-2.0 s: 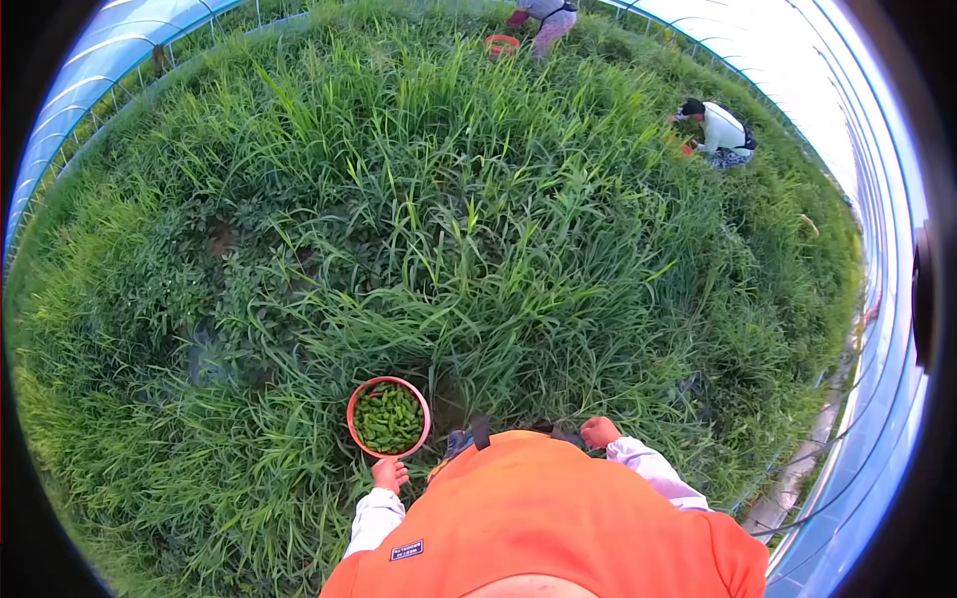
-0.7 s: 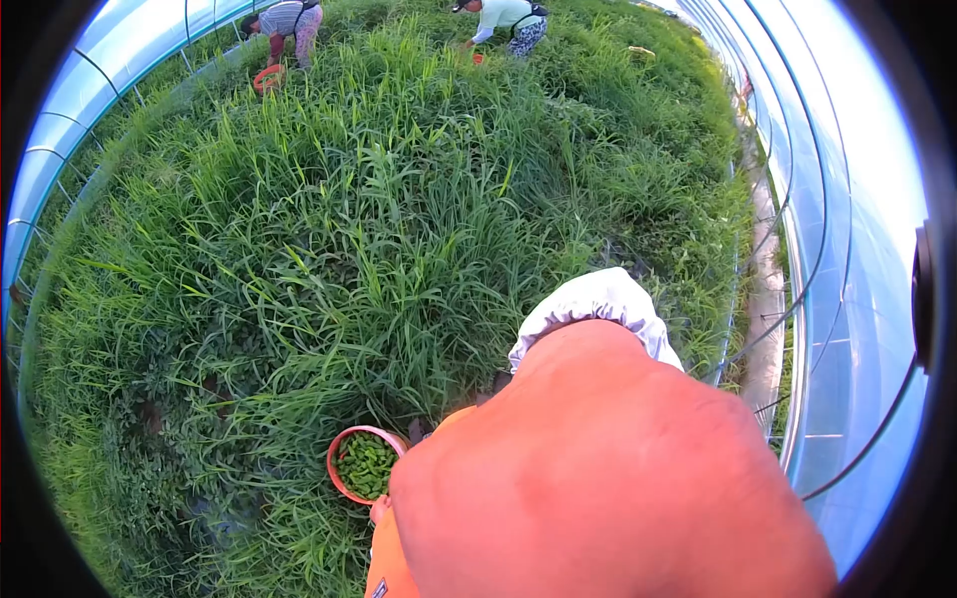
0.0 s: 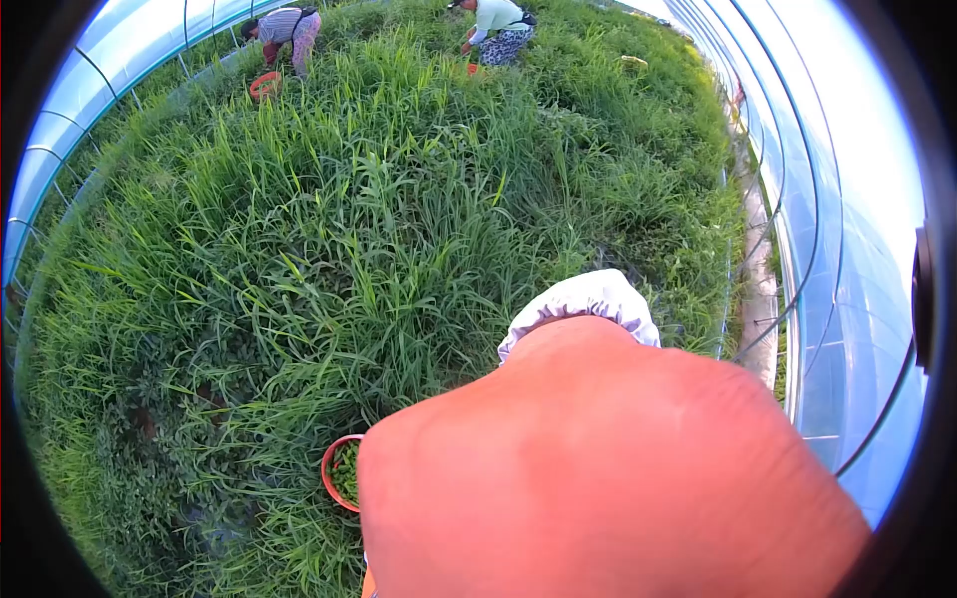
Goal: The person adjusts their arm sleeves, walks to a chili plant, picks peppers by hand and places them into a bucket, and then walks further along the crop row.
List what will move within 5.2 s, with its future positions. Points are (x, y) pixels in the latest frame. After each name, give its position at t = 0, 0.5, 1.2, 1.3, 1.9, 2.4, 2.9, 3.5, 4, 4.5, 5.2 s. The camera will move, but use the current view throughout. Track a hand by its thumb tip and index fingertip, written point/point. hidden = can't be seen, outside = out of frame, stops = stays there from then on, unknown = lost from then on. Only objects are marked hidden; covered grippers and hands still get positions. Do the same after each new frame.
left hand: (378, 497)/(379, 498) (378, 498)/(381, 497) (377, 498)/(380, 498) (377, 498)/(379, 498) (375, 499)/(378, 498) (373, 498)/(375, 498) (373, 494)/(374, 493) (485, 382)/(484, 376) (656, 408)/(630, 400) (640, 393)/(618, 386) (658, 377)/(649, 374)
right hand: outside outside (560, 596)/outside (554, 595)/outside (527, 587)/(565, 590) (763, 565)/outside outside (474, 245)/(473, 244) (483, 346)/(482, 343) (479, 357)/(479, 355) (477, 325)/(476, 324)

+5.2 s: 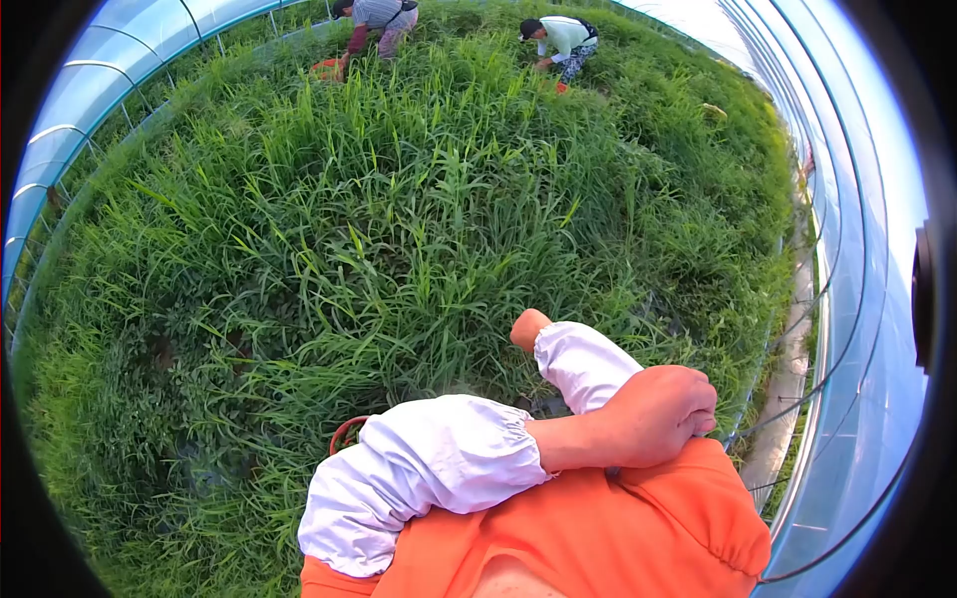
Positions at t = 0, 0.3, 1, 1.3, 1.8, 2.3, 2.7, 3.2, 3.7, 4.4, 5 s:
left hand: (704, 422)/(696, 418) (715, 426)/(715, 421) (688, 442)/(689, 437) (689, 453)/(693, 449) (672, 480)/(663, 471) (665, 450)/(660, 444) (685, 424)/(669, 416) (706, 421)/(701, 419) (713, 430)/(689, 420) (732, 427)/(726, 423) (715, 432)/(706, 431)
right hand: (528, 340)/(528, 338) (589, 252)/(587, 251) (709, 205)/(708, 203) (707, 231)/(707, 228) (721, 214)/(718, 217) (614, 312)/(615, 310) (604, 302)/(602, 303) (633, 250)/(631, 252) (537, 381)/(537, 379) (591, 303)/(588, 304) (592, 347)/(589, 346)

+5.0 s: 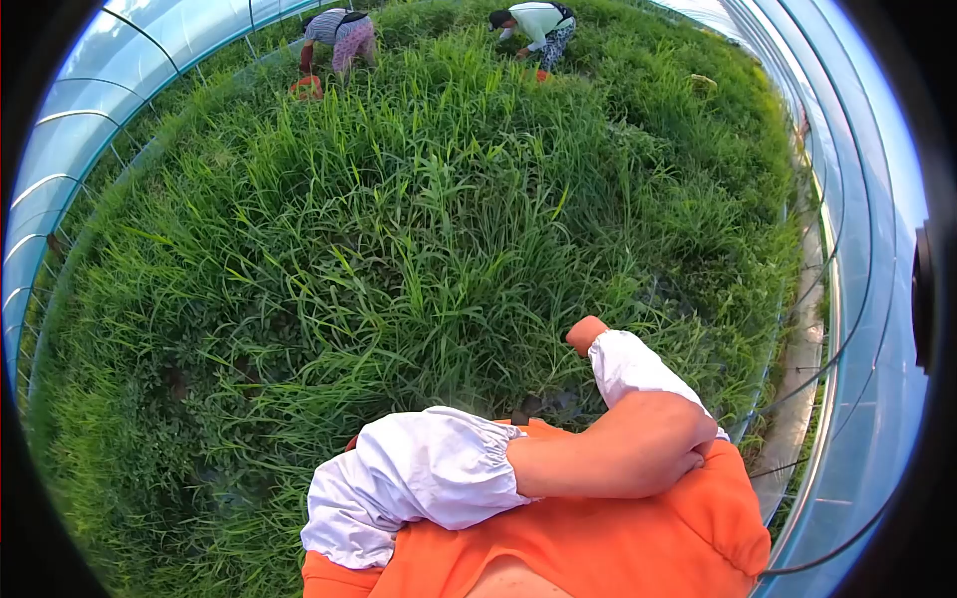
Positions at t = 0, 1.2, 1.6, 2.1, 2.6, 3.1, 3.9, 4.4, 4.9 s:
left hand: (690, 456)/(681, 453) (717, 467)/(686, 465) (749, 448)/(724, 456) (746, 444)/(731, 439) (714, 416)/(708, 411) (707, 488)/(707, 474) (666, 463)/(670, 459) (536, 378)/(538, 374) (306, 348)/(310, 352)
right hand: (586, 346)/(583, 344) (566, 392)/(563, 389) (566, 396)/(565, 393) (580, 400)/(580, 396) (557, 397)/(560, 393) (637, 275)/(633, 274) (691, 220)/(687, 217) (584, 334)/(576, 330) (414, 447)/(409, 441)

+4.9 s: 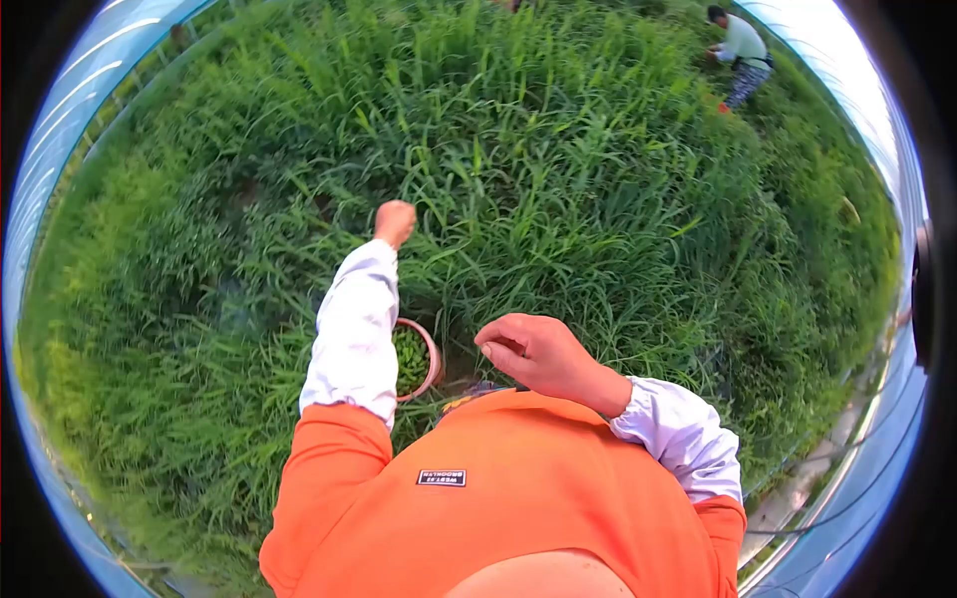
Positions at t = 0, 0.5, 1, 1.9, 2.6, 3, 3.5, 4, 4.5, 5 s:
left hand: (406, 213)/(408, 219) (400, 218)/(401, 222) (403, 188)/(407, 184) (484, 237)/(486, 233) (502, 271)/(500, 269) (498, 242)/(503, 241) (483, 249)/(485, 249) (492, 266)/(493, 265) (487, 266)/(489, 268) (446, 309)/(444, 306)
right hand: (492, 354)/(488, 347) (369, 439)/(373, 424) (409, 378)/(415, 376) (452, 316)/(468, 320) (479, 296)/(481, 311) (479, 349)/(481, 340) (469, 334)/(462, 327) (455, 317)/(470, 315) (456, 312)/(465, 306) (307, 428)/(313, 414)

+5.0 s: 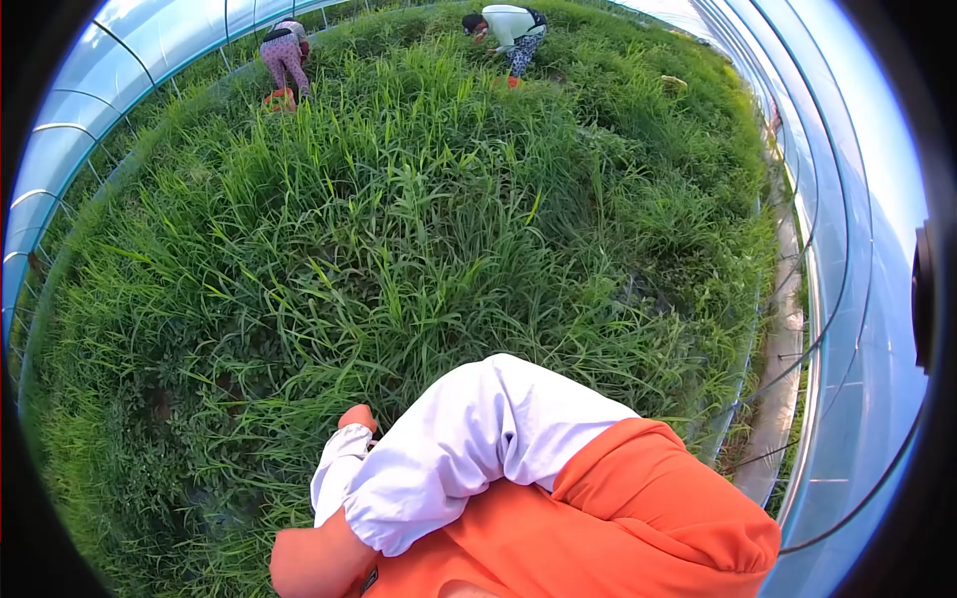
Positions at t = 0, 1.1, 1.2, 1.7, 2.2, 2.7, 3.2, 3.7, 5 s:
left hand: (372, 419)/(369, 417) (414, 408)/(411, 404) (415, 407)/(412, 404) (425, 394)/(422, 390) (408, 368)/(408, 366) (227, 354)/(228, 349) (159, 300)/(162, 295) (168, 319)/(170, 316) (222, 403)/(227, 404)
right hand: (319, 583)/(317, 571) (335, 580)/(328, 573) (341, 583)/(327, 576) (339, 578)/(327, 573) outside (299, 579)/(302, 580) outside outside (342, 578)/(344, 570)

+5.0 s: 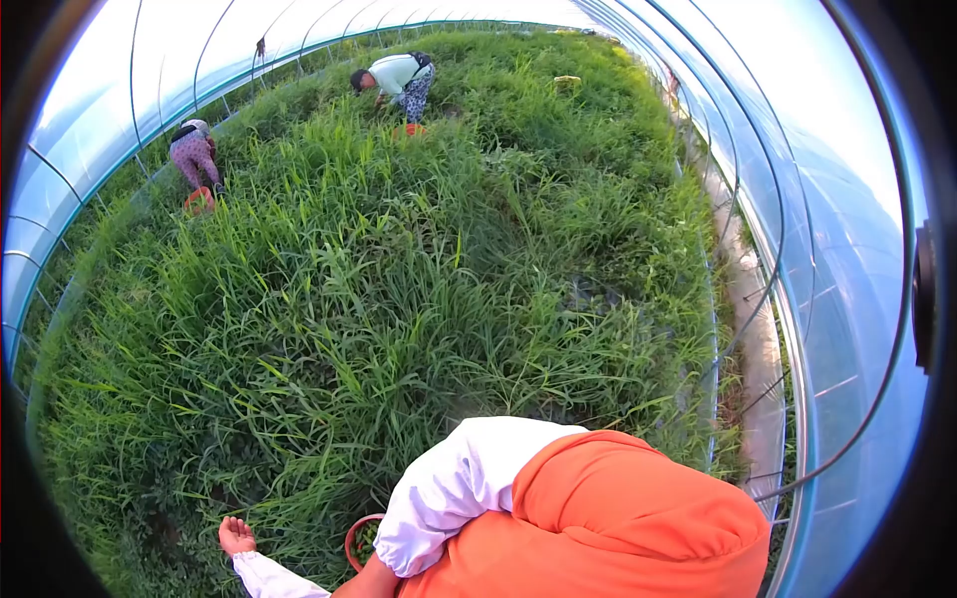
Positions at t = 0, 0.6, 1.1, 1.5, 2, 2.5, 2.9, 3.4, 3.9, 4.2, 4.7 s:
left hand: (221, 515)/(225, 515) (308, 507)/(309, 503) (391, 564)/(392, 563) (381, 551)/(383, 550) (392, 554)/(395, 553) (395, 554)/(396, 554) (398, 560)/(400, 559) (399, 560)/(401, 559) stops
right hand: outside (374, 549)/(375, 549) (473, 457)/(457, 451) (460, 463)/(453, 459) (470, 462)/(466, 461) (474, 462)/(471, 463) (474, 466)/(472, 466) (493, 454)/(492, 455) (518, 455)/(516, 457) (512, 461)/(510, 461) (503, 467)/(505, 465)

